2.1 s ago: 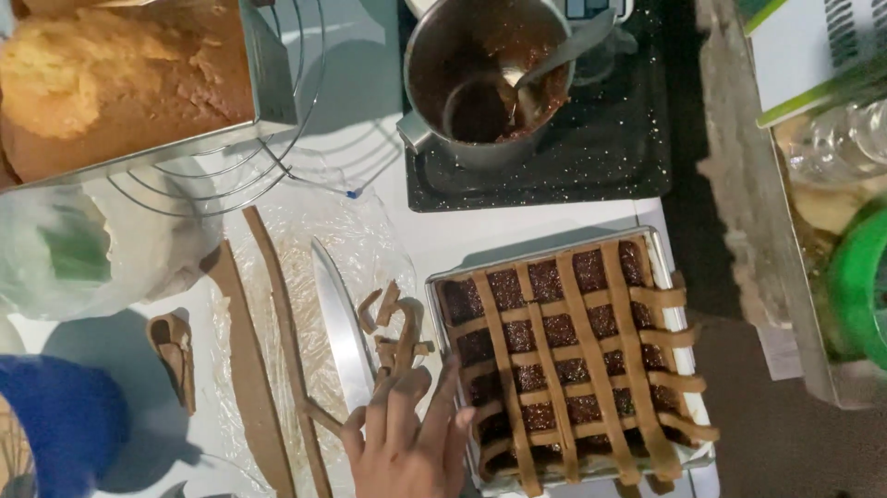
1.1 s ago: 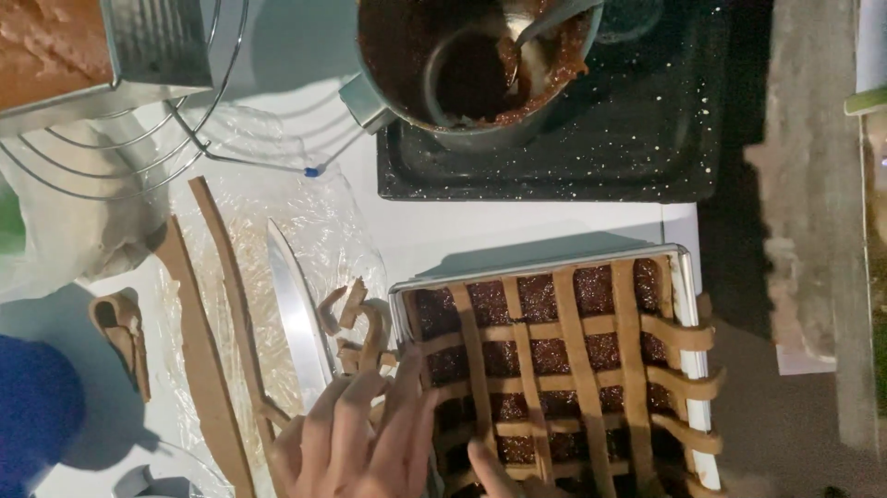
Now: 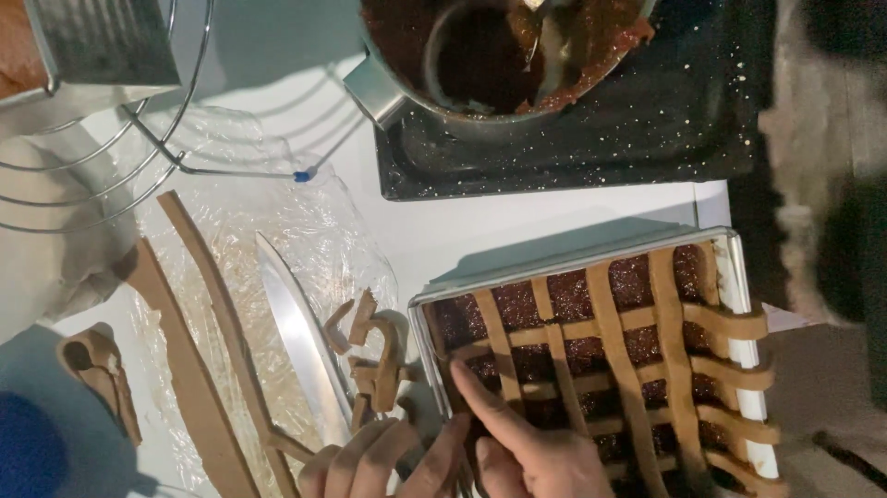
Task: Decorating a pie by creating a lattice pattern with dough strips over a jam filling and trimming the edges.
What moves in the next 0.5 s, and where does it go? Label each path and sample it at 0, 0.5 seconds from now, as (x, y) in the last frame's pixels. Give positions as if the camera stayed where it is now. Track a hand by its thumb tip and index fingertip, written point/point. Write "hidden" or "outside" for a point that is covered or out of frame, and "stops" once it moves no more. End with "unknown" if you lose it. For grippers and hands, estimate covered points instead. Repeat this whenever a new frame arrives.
left hand: (447, 460)/(452, 426) (452, 466)/(447, 444)
right hand: (487, 428)/(464, 358) (481, 461)/(469, 426)

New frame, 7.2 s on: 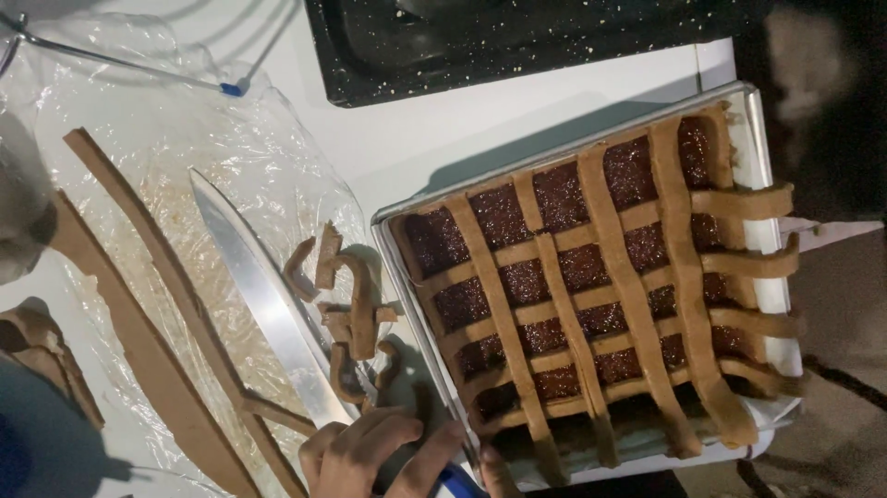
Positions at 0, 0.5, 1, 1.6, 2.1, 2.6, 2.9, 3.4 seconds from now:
small serrated knife with blue handle: (416, 445) (416, 445) (416, 445) (416, 445) (422, 435) (450, 484) (582, 431) (644, 348)
left hand: (451, 448)/(458, 423) (453, 451)/(458, 440) (498, 449)/(511, 422) outside/(446, 432) (425, 458)/(400, 462) outside/(464, 496) (585, 493)/(568, 478) (565, 419)/(548, 409)

